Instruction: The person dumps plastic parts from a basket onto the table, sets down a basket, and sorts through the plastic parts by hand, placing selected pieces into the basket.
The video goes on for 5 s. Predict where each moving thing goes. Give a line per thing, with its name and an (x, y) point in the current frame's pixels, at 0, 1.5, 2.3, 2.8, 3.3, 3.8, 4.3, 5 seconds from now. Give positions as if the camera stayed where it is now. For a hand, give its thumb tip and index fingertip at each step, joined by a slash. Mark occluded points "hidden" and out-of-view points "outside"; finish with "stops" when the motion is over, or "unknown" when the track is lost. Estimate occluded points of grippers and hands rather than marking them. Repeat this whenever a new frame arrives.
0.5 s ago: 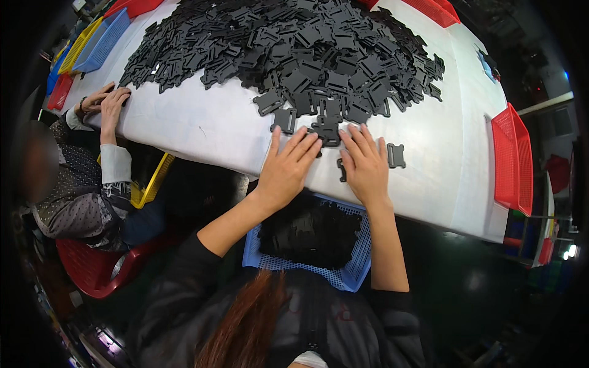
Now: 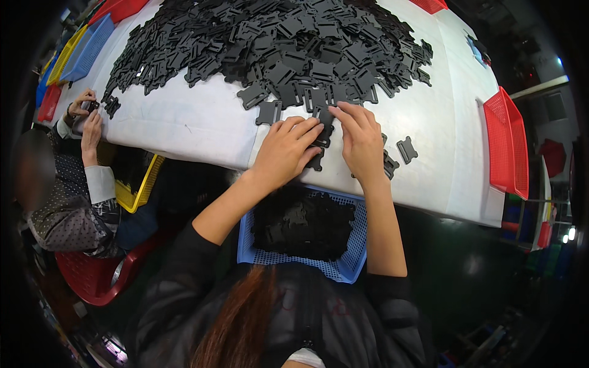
black plastic buckle plate: (407, 149) (403, 159) (378, 171) hidden hidden hidden hidden hidden
black plastic buckle plate: hidden (355, 165) (355, 165) (330, 180) hidden hidden hidden hidden
black plastic buckle plate: (389, 166) (389, 166) (364, 187) hidden hidden hidden hidden hidden
black plastic buckle plate: hidden (384, 152) (384, 152) (370, 151) hidden hidden hidden hidden
left hand: (312, 149)/(318, 128) (304, 149)/(310, 126) (327, 144)/(334, 123) (342, 151)/(350, 121) (284, 145)/(291, 124) (307, 150)/(312, 123) (329, 170)/(340, 146) (308, 114)/(321, 94)
right hand: (344, 130)/(333, 113) (390, 151)/(402, 133) (364, 192)/(366, 178) (359, 142)/(368, 120) (342, 173)/(339, 161) (324, 137)/(324, 110) (370, 166)/(374, 145) (401, 160)/(411, 139)

